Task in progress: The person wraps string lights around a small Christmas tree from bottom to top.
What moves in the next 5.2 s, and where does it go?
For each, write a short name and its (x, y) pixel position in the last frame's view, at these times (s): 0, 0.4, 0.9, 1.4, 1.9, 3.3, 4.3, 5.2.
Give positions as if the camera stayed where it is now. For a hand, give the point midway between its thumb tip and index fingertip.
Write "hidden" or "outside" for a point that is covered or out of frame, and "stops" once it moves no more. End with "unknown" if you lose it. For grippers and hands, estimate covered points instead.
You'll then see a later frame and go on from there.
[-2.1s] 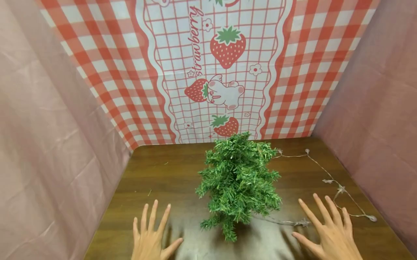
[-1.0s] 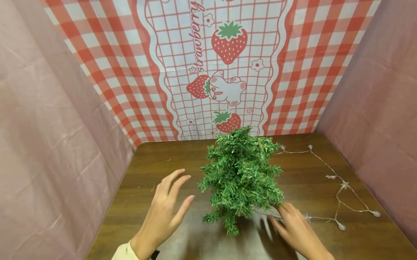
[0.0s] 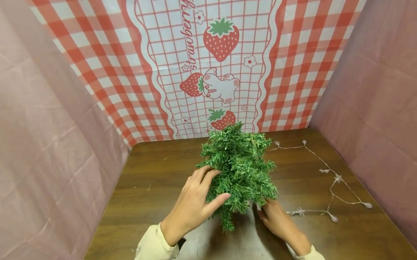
string lights with clear ornaments: (338, 178) (336, 178) (328, 181) (318, 185) (304, 189) (291, 189) (286, 162) (279, 151)
left hand: (229, 182) (230, 180) (255, 229) (257, 224) (256, 230) (238, 212) (225, 223) (183, 187)
right hand: (264, 213) (260, 212) (258, 221) (259, 227) (281, 224) (306, 185) (299, 156) (288, 142)

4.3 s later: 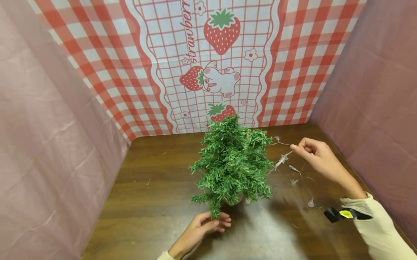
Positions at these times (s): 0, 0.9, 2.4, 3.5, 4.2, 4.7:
string lights with clear ornaments: (287, 157) (279, 146) (278, 145) (271, 142) (273, 145) (276, 144)
left hand: (226, 217) (184, 182) (214, 124) (216, 99) (213, 89) (220, 88)
right hand: (300, 151) (289, 137) (255, 123) (243, 123) (251, 116) (252, 98)

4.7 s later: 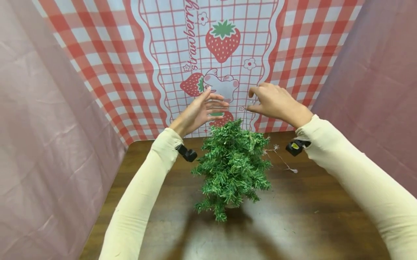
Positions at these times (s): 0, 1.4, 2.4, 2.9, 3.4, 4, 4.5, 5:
string lights with clear ornaments: (275, 149) (275, 149) (260, 149) (266, 136) (262, 123) (262, 111) (266, 119) (265, 120)
left hand: (222, 95) (224, 102) (211, 108) (208, 110) (208, 113) (201, 117) (192, 125) (183, 133)
right hand: (252, 104) (255, 117) (242, 111) (261, 118) (278, 114) (284, 114) (293, 121) (293, 115)

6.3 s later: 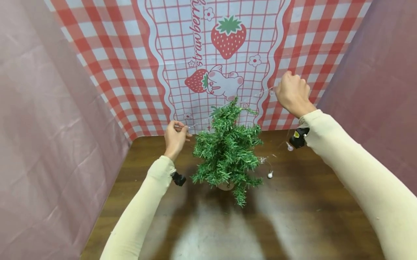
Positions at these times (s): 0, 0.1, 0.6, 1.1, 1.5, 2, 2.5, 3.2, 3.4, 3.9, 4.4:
string lights with clear ornaments: (262, 94) (268, 87) (262, 72) (262, 93) (264, 111) (262, 146) (266, 162) (265, 172) (267, 176) (276, 168) (285, 164)
left hand: (189, 126) (189, 124) (189, 133) (185, 145) (186, 152) (182, 160) (185, 161) (176, 160) (180, 168) (199, 175) (221, 174)
right hand: (286, 82) (287, 73) (275, 58) (276, 84) (283, 102) (293, 136) (298, 152) (288, 170) (291, 174) (320, 162) (334, 157)

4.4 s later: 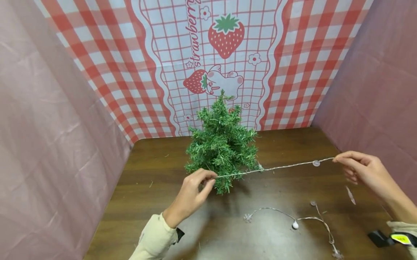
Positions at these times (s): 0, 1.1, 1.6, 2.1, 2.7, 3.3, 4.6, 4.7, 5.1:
string lights with clear ornaments: (287, 166) (288, 148) (274, 142) (263, 147) (271, 166) (253, 177) (254, 171) (255, 169) (263, 160)
small green Christmas tree: (222, 145) (222, 145) (222, 145) (219, 146) (232, 149) stops
left hand: (219, 178) (189, 150) (187, 134) (202, 141) (210, 150) (210, 98) (229, 101) (226, 104) (215, 103)
right hand: (338, 159) (318, 136) (290, 121) (266, 112) (260, 107) (253, 94) (255, 106) (258, 109) (264, 115)

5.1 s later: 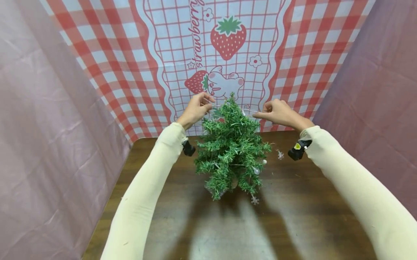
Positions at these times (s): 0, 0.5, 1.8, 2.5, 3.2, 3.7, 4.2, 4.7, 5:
string lights with clear ornaments: (263, 160) (269, 148) (260, 111) (251, 112) (249, 104) (237, 91) (202, 93) (197, 104) (195, 108)
left hand: (217, 104) (205, 110) (192, 130) (187, 122) (192, 114) (181, 109) (168, 114) (160, 125) (158, 132)
right hand: (265, 116) (276, 119) (285, 110) unknown

